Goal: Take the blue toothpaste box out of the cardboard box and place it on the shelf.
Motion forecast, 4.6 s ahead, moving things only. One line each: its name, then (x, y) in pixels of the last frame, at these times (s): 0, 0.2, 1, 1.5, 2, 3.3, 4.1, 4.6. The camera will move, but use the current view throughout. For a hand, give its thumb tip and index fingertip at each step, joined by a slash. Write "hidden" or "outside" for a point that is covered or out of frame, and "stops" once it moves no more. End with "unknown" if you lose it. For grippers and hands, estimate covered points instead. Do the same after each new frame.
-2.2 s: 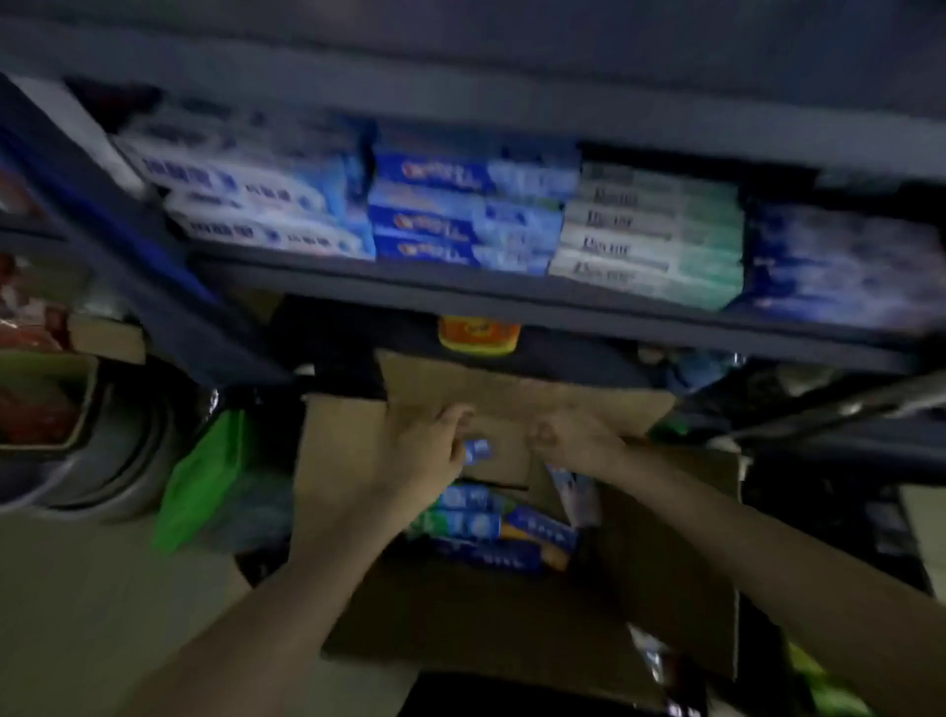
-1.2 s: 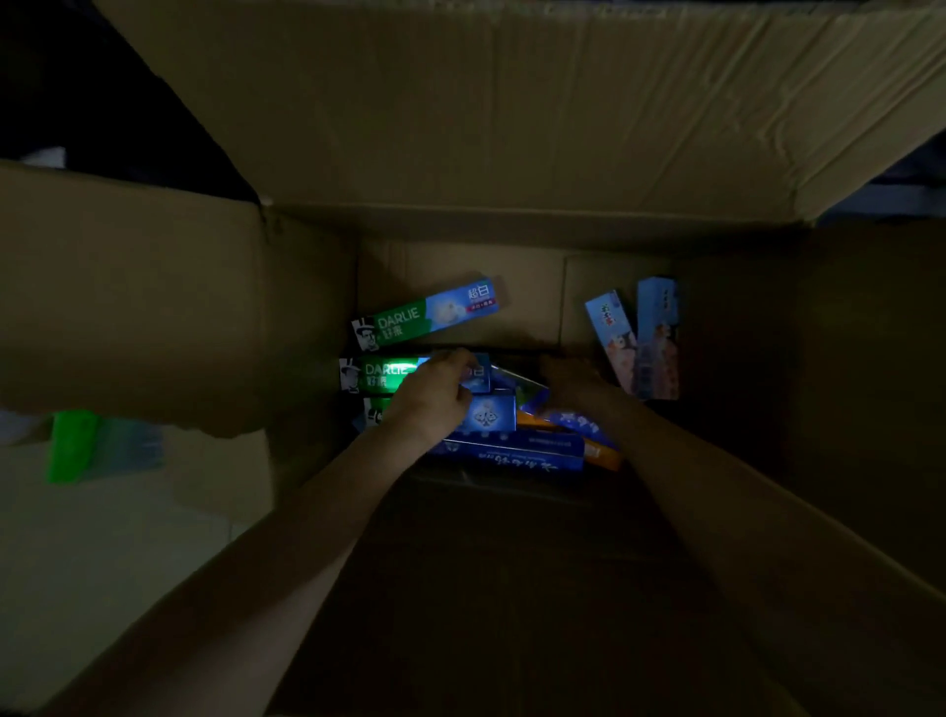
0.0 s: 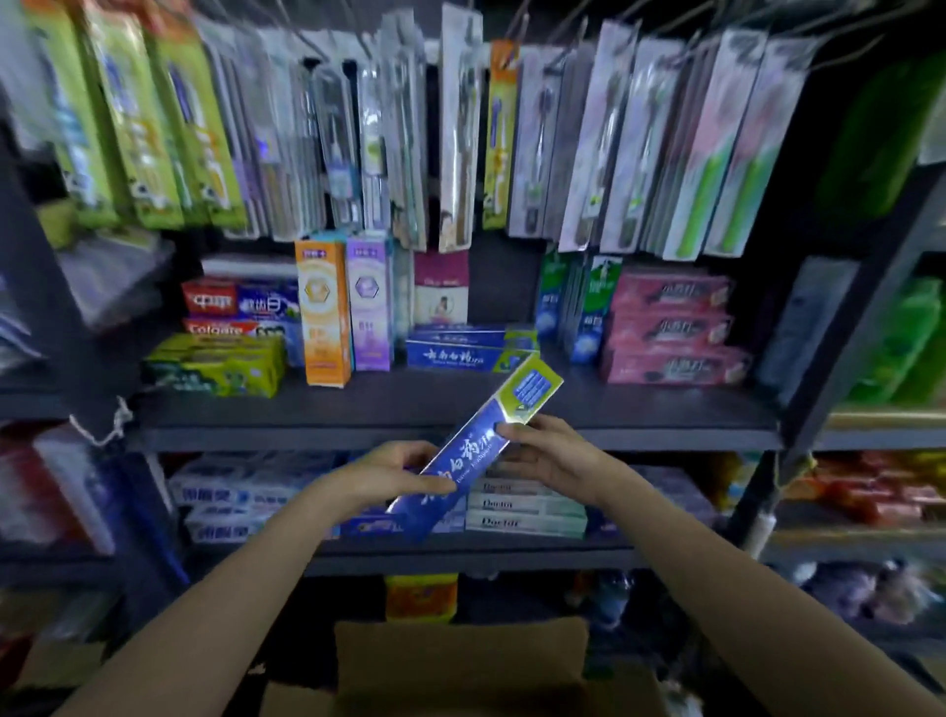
blue toothpaste box with green end: (476, 445) (477, 401) (472, 363) (479, 351) stops
dark blue toothpaste box: outside outside outside outside outside (441, 397) (465, 336) (474, 367)
left hand: (464, 489)/(453, 475) (434, 439)/(434, 415) (446, 396)/(446, 360) (429, 634)/(433, 607) outside (446, 418)/(439, 422) (412, 320)/(403, 303) (418, 352)/(402, 349)
right hand: (496, 431)/(490, 425) (534, 365)/(537, 360) (540, 355)/(540, 349) (470, 602)/(467, 615) outside (449, 469)/(437, 459) (535, 386)/(525, 351) (543, 337)/(552, 367)

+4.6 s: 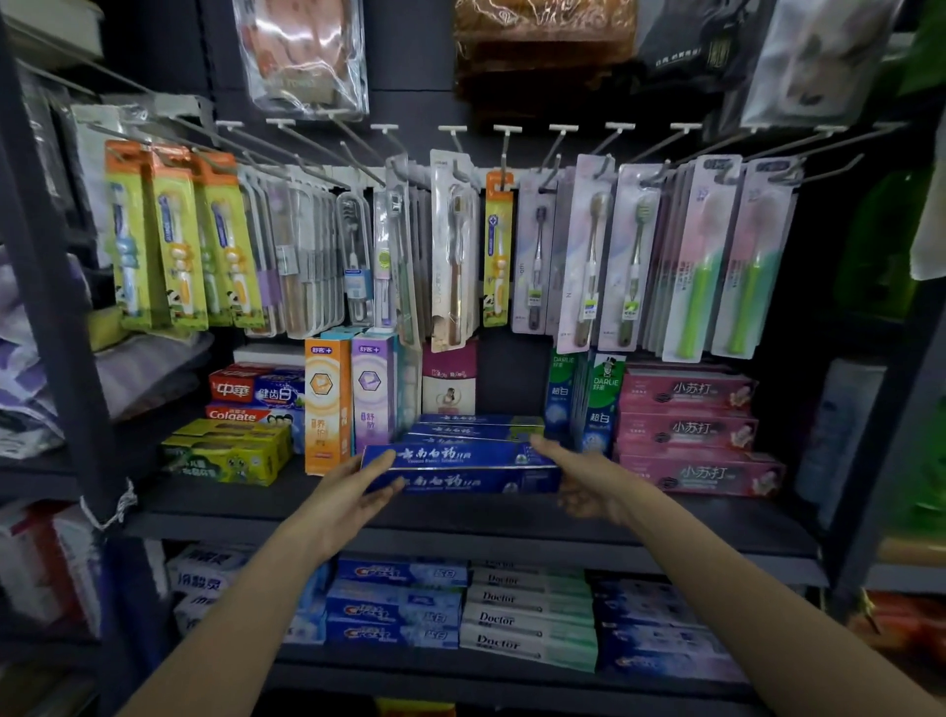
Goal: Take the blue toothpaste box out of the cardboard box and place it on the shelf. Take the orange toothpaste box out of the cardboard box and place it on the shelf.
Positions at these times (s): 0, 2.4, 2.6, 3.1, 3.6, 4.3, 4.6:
dark blue toothpaste box: (461, 469) (443, 475) stops
orange toothpaste box: hidden outside (398, 706) (404, 493) (364, 406) stops
left hand: (396, 455)/(388, 448) outside outside/(381, 698) (384, 490)/(391, 480) (311, 454)/(320, 431) (324, 449)/(335, 427) (322, 459)/(329, 433)
right hand: (527, 443)/(543, 473) outside outside/(388, 705) (408, 498)/(407, 474) (363, 411)/(378, 400) (365, 433)/(384, 418) (364, 438)/(385, 422)

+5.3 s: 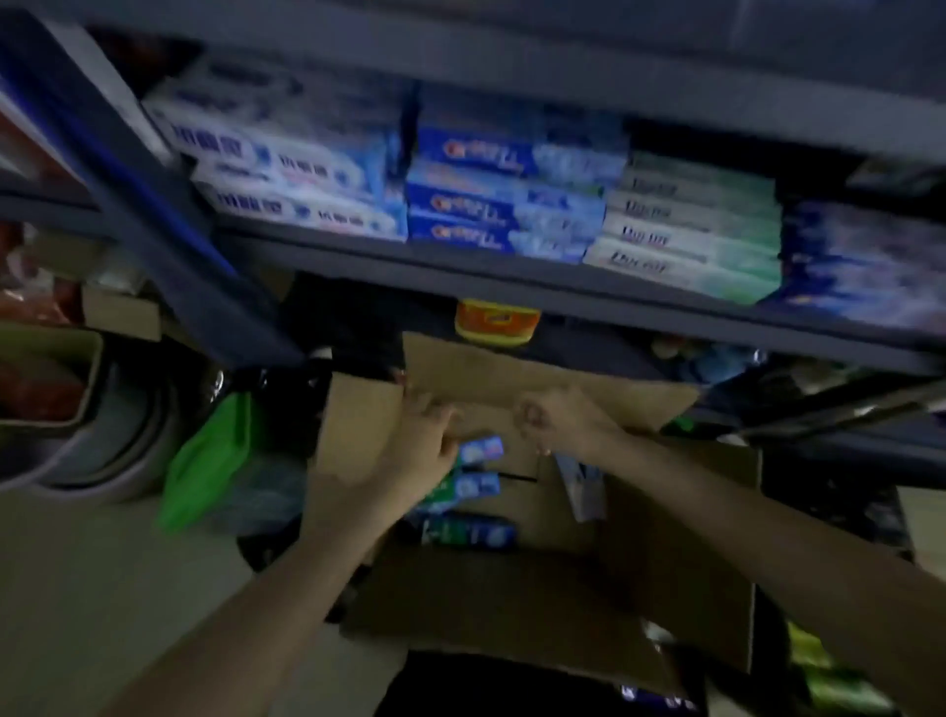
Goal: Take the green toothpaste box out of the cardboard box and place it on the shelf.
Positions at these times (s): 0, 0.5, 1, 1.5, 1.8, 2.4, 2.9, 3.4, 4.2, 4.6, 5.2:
green and blue Darlie toothpaste box: (458, 488) (449, 488) (528, 441) (672, 173) outside outside outside outside stops
left hand: (456, 431)/(466, 407) (433, 475)/(441, 461) (502, 454)/(513, 432) (671, 144)/(635, 115) outside outside outside outside (550, 182)/(571, 169) unknown
right hand: (524, 423)/(526, 433) (476, 485)/(467, 458) (553, 504)/(547, 481) (677, 217)/(691, 198) outside outside outside outside (645, 139)/(599, 153) unknown

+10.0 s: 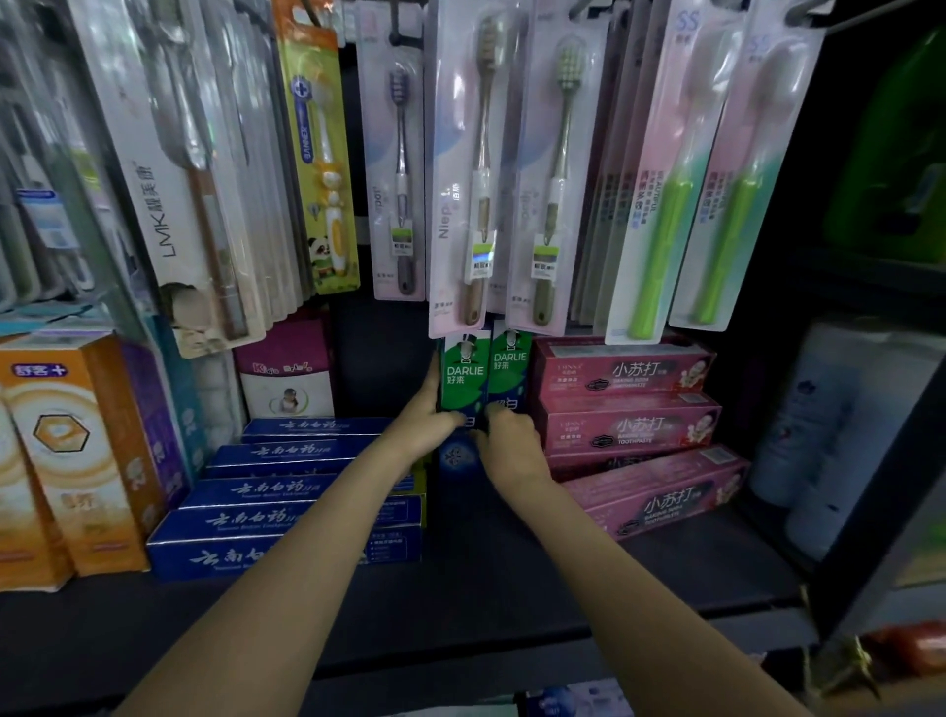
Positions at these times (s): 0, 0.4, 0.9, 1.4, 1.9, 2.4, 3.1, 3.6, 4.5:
left hand: (472, 416)/(445, 346) (466, 406)/(418, 347) (468, 411)/(443, 339) (469, 415)/(457, 344) (474, 414)/(463, 341) (470, 406)/(441, 340) (408, 408)/(402, 368) outside outside
right hand: (480, 428)/(485, 424) (470, 417)/(490, 408) (481, 412)/(487, 397) (477, 413)/(495, 394) (488, 405)/(493, 403) (475, 409)/(491, 402) (484, 397)/(493, 428) outside outside

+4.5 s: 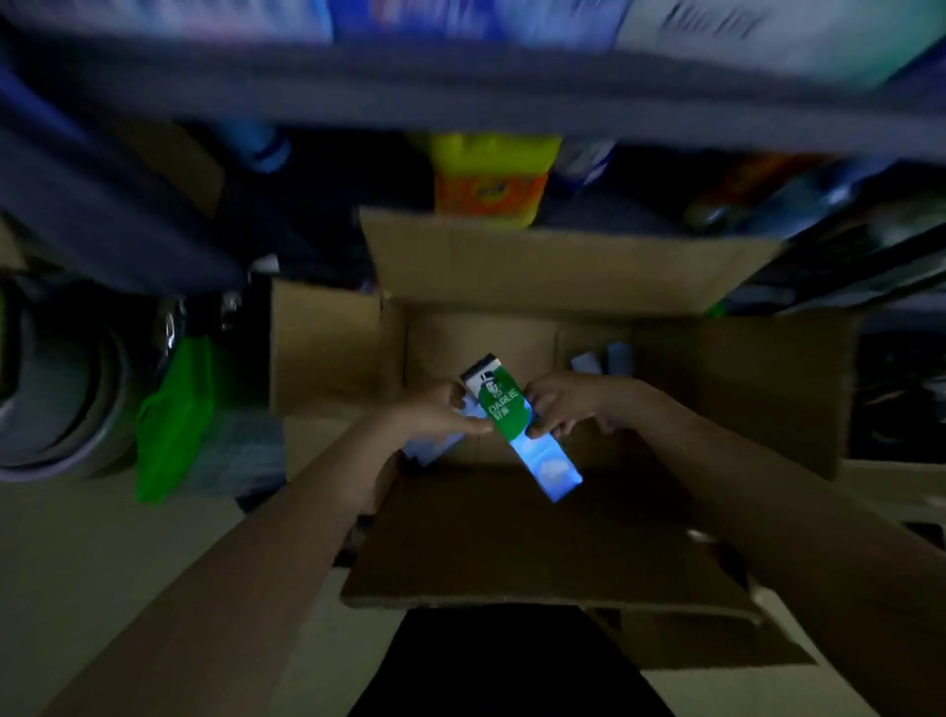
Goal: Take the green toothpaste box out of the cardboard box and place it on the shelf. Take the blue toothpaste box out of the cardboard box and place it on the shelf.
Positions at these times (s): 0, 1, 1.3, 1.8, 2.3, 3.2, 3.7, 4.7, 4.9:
pair of light blue and yellow toothpaste boxes: (436, 442) hidden hidden hidden hidden hidden (484, 405) (561, 351) hidden

